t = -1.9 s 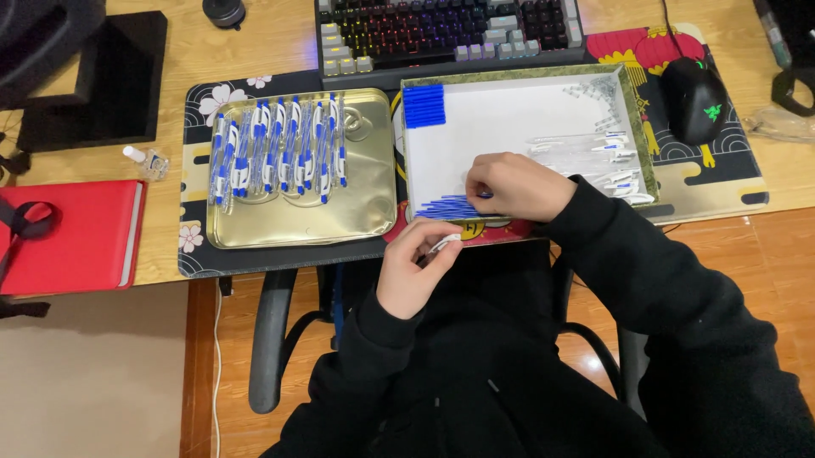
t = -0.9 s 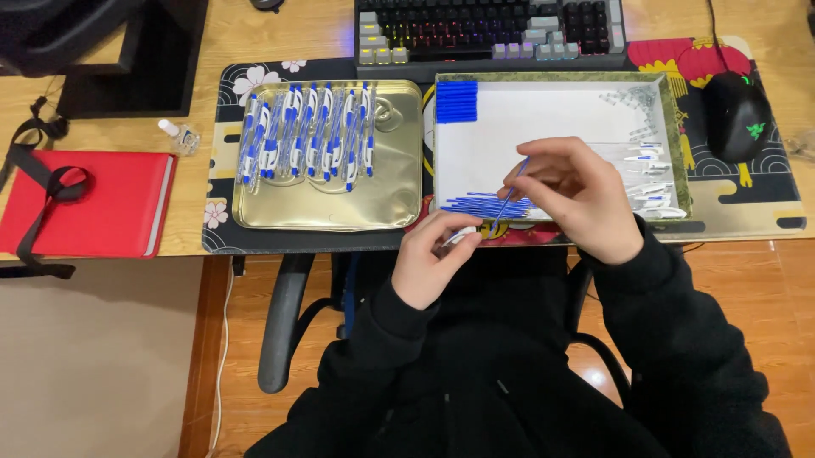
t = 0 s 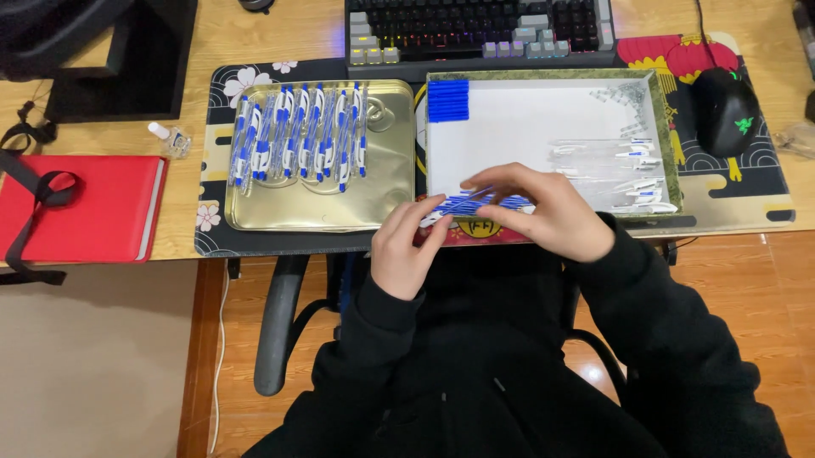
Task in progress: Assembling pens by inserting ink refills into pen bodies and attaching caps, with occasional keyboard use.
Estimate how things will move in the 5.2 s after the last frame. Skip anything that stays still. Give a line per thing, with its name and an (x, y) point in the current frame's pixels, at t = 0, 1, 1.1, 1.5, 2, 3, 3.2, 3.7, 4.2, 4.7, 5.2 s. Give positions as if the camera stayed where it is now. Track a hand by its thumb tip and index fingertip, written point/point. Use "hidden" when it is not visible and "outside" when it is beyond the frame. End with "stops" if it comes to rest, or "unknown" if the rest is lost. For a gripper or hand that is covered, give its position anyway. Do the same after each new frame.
clear pen body with white clip: (429, 221) (418, 222) (419, 223) (410, 233) (420, 241) (434, 247) (432, 246) (433, 247) (441, 238) (467, 255) (499, 282)
blue pen plunger cap: hidden (469, 127) (475, 137) (487, 147) (477, 214) (471, 225) (467, 225) (461, 234) (473, 239) (482, 242) hidden
left hand: (448, 216)/(444, 195) (436, 215)/(435, 203) (437, 218)/(436, 206) (429, 213)/(434, 199) (446, 229)/(449, 214) (462, 240)/(466, 226) (460, 237)/(464, 223) (464, 240)/(463, 222) (464, 236)/(461, 217) (491, 259)/(488, 238) (526, 274)/(488, 291)
right hand: (479, 211)/(470, 179) (472, 149)/(474, 132) (482, 143)/(481, 133) (497, 157)/(490, 143) (462, 225)/(451, 218) (478, 228)/(476, 200) (480, 223)/(479, 213) (468, 236)/(465, 234) (474, 246)/(454, 231) (533, 265)/(511, 258) (573, 349)/(588, 399)

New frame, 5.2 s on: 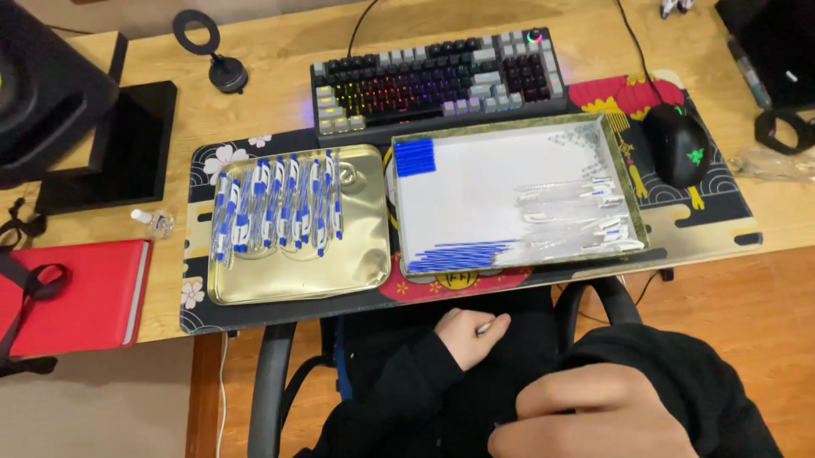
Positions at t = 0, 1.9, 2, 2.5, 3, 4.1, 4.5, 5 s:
clear pen body with white clip: (483, 328) (360, 179) (357, 179) (342, 176) (339, 182) (337, 197) stops
clear pen body with white clip: (564, 186) (564, 186) (564, 186) (564, 186) (553, 195) (430, 314) (414, 321) (420, 307)
left hand: (508, 318)/(473, 339) (356, 198)/(357, 195) (355, 200)/(353, 193) (368, 201)/(343, 174) (386, 214)/(359, 175) (436, 299)/(435, 290) (433, 301)/(432, 295) (445, 304)/(448, 274)
right hand: (515, 434)/outside (582, 364)/(559, 340) (545, 323)/(525, 291) (554, 205)/(546, 192) (552, 188)/(548, 184) (570, 156)/(574, 161) (558, 153)/(567, 157) (561, 158)/(569, 167)

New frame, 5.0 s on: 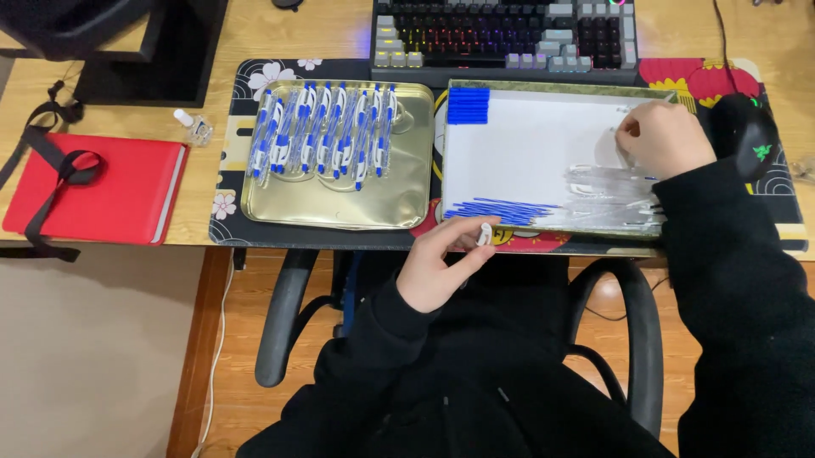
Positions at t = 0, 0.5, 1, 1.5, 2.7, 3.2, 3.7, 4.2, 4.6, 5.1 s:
clear pen body with white clip: (484, 237) (485, 245) (512, 249) (506, 237) (502, 239) (500, 241) (487, 240) (465, 239) (473, 236) (446, 226)
thin blue ink refill: hidden hidden hidden hidden (524, 170) (537, 199) hidden hidden hidden hidden
blue pen plunger cap: hidden hidden hidden hidden hidden hidden hidden (466, 126) (471, 151) (470, 204)
left hand: (490, 250)/(498, 220) (494, 243)/(505, 229) (501, 251)/(503, 235) (491, 239)/(498, 221) (488, 237)/(492, 220) (481, 231)/(483, 221) (481, 232)/(477, 217) (482, 234)/(478, 225) (480, 233)/(476, 224) (450, 216)/(458, 205)
right hand: (622, 132)/(628, 144) (539, 221)/(540, 216) (506, 249)/(500, 239) (491, 189)/(492, 181) (549, 152)/(562, 130) (560, 189)/(576, 175) (483, 168)/(476, 160) (472, 155)/(470, 140) (487, 153)/(480, 148) (474, 205)/(466, 204)

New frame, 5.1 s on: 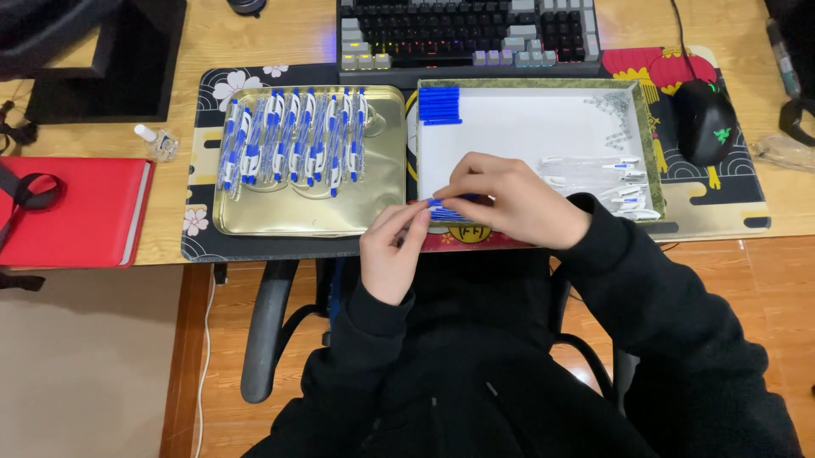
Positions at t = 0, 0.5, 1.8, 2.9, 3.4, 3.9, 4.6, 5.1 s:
clear pen body with white clip: (407, 226) (426, 239) (427, 241) (414, 269) stops
blue pen plunger cap: (443, 201) (460, 222) (454, 225) (403, 243) (388, 240) (373, 236) hidden hidden
black computer mouse: (703, 122) (703, 122) (703, 122) (703, 122) (700, 114) (689, 115) stops
left hand: (425, 214)/(432, 203) (451, 232)/(452, 216) (453, 234)/(454, 222) (397, 214)/(403, 240) (388, 219)/(401, 234) (368, 220)/(392, 235) (380, 222)/(391, 231) (381, 221)/(390, 227)
right hand: (448, 201)/(440, 201) (461, 226)/(457, 224) (465, 219)/(457, 213) (687, 74)/(693, 62) (682, 111)/(711, 77) (677, 114)/(701, 83) (671, 117)/(696, 86) (671, 117)/(698, 88)

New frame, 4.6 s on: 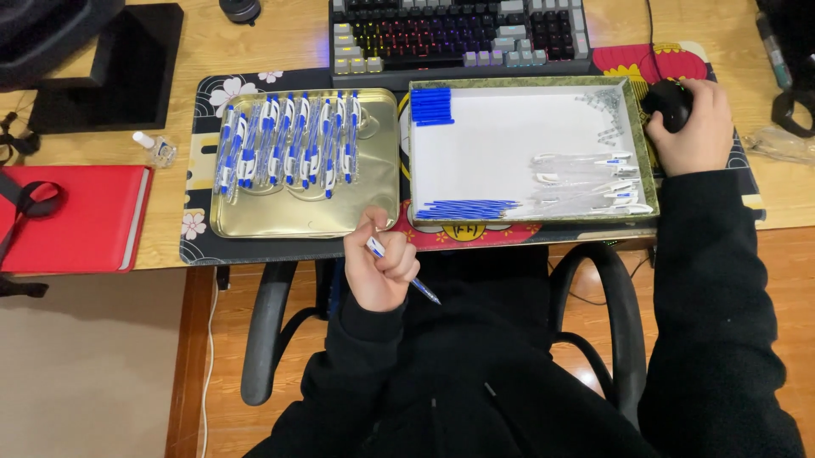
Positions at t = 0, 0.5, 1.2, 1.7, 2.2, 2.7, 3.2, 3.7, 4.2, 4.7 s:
clear pen body with white clip: (402, 268) (402, 268) (400, 267) (403, 268) (399, 265) (362, 248) (367, 191) (382, 158) (363, 144) (363, 138)
blue pen plunger cap: hidden hidden hidden hidden (365, 231) (321, 215) (358, 198) hidden hidden hidden
left hand: (372, 223)/(383, 232) (373, 222)/(382, 228) (366, 215)/(381, 227) (371, 216)/(382, 228) (361, 215)/(381, 228) (313, 213)/(333, 215) (371, 192)/(367, 188) (380, 198)/(380, 183) (383, 181)/(370, 173) (382, 174)/(363, 157)

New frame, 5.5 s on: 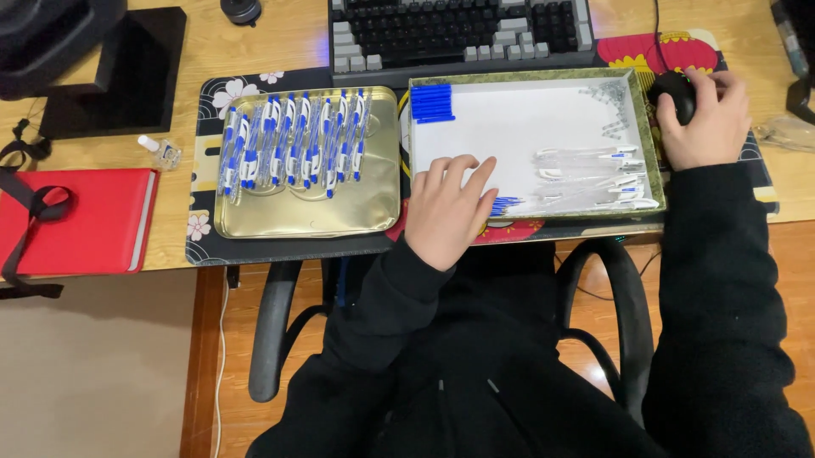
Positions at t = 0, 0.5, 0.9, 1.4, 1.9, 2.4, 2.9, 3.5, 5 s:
clear pen body with white clip: (586, 151) (586, 151) (585, 148) (508, 221) (488, 217) (458, 253) (465, 252) (384, 226) (482, 266)
left hand: (491, 190)/(489, 160) (446, 221)/(451, 205) (416, 208)/(426, 196) (474, 243)/(471, 205) (459, 240)/(453, 222) (456, 253)/(446, 239) (471, 252)/(478, 228) (394, 226)/(394, 200) (493, 267)/(495, 259)
right hand: (668, 98)/(689, 74) (592, 135)/(588, 127) (579, 150)/(575, 145) (510, 224)/(497, 209) (615, 126)/(622, 124) (601, 131)/(609, 127) (499, 250)/(494, 250) (422, 357)/(403, 350) (497, 259)/(489, 205)

